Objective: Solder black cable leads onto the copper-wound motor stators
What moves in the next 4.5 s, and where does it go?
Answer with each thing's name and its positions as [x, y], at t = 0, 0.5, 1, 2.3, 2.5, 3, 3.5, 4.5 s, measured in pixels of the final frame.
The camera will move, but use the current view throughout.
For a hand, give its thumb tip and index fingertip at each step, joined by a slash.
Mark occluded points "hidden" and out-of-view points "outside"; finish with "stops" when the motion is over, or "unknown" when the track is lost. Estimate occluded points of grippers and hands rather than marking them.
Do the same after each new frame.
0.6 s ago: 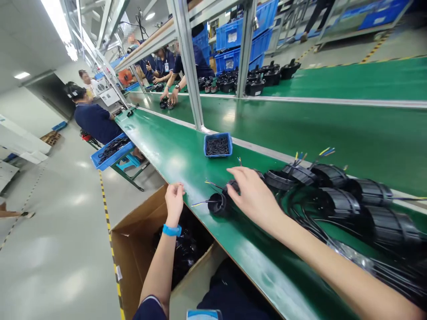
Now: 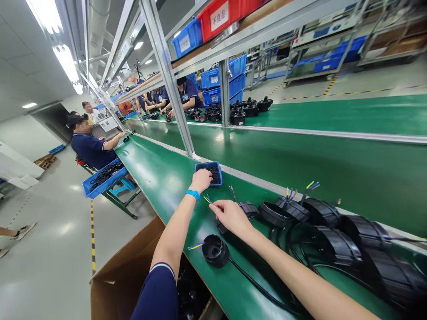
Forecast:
small black sleeve tube: hidden hidden [210, 176] [199, 201] [199, 202] [200, 203] [201, 204] [202, 195]
left hand: [212, 178]/[213, 178] [210, 176]/[214, 176] [210, 174]/[211, 176] [199, 201]/[193, 197] [200, 202]/[194, 197] [200, 203]/[195, 198] [202, 205]/[197, 198] [202, 190]/[198, 191]
right hand: [211, 204]/[214, 215] [213, 205]/[213, 215] [215, 204]/[210, 207] [208, 207]/[208, 213] [208, 206]/[207, 212] [208, 207]/[207, 212] [209, 208]/[208, 214] [212, 201]/[211, 209]

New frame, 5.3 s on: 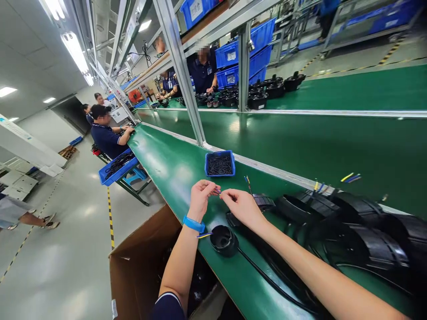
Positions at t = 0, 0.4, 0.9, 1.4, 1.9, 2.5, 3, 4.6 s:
black round housing with cable: [224, 241] [224, 241] [224, 241] [224, 241] [224, 241] [225, 245] [223, 231] [242, 233]
black round housing with cable: [235, 218] [234, 218] [235, 218] [234, 217] [234, 217] [245, 211] [245, 211] hidden
left hand: [215, 184]/[213, 186] [214, 183]/[211, 186] [214, 186]/[213, 186] [221, 190]/[218, 188] [227, 195]/[221, 181] [214, 170]/[216, 168] [222, 165]/[223, 165] unknown
right hand: [221, 194]/[223, 204] [220, 194]/[222, 203] [222, 194]/[222, 203] [223, 192]/[222, 203] [222, 197]/[228, 213] [209, 236]/[214, 248] [213, 226]/[220, 230] [222, 211]/[231, 219]

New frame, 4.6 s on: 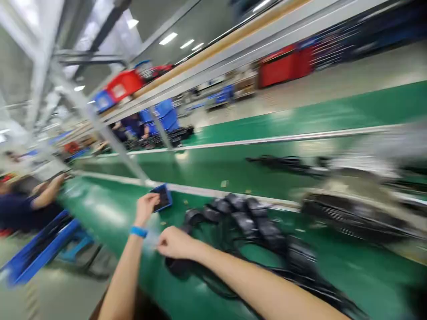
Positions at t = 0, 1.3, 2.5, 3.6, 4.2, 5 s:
black round housing with cable: [179, 262] [165, 274] [166, 275] [167, 273] stops
right hand: [158, 249]/[166, 254] [145, 268]/[151, 269] [146, 268]/[152, 270] [146, 264]/[154, 268] stops

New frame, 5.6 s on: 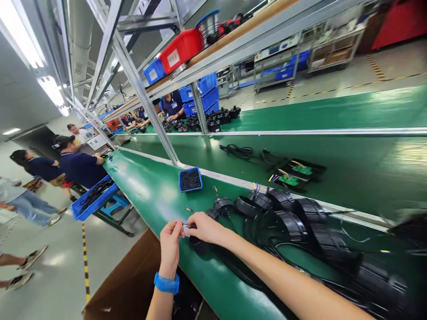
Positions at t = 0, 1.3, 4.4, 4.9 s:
left hand: [182, 222]/[183, 227] [182, 185]/[178, 192] unknown
right hand: [188, 232]/[189, 236] [194, 241]/[193, 237] unknown

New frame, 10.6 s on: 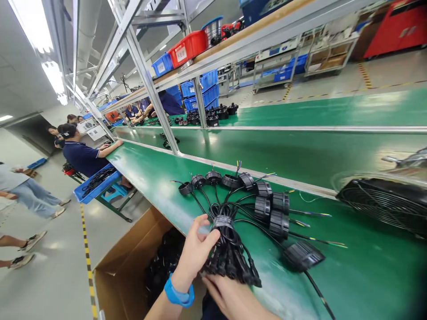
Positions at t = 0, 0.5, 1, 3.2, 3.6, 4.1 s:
bundle of black cables with round housings: [225, 229] [225, 241] [229, 235] [227, 233] [212, 221] [177, 182]
clear plastic wrap: [223, 222] [220, 237] [230, 238] hidden [221, 235] [200, 231]
left hand: [216, 228]/[207, 216] [204, 232]/[209, 235] [241, 275]/[218, 230] [236, 251]/[217, 226] [210, 227]/[203, 212] [167, 190]/[166, 180]
right hand: [209, 280]/[201, 279] [226, 237]/[216, 233] [281, 282]/[258, 269] unknown

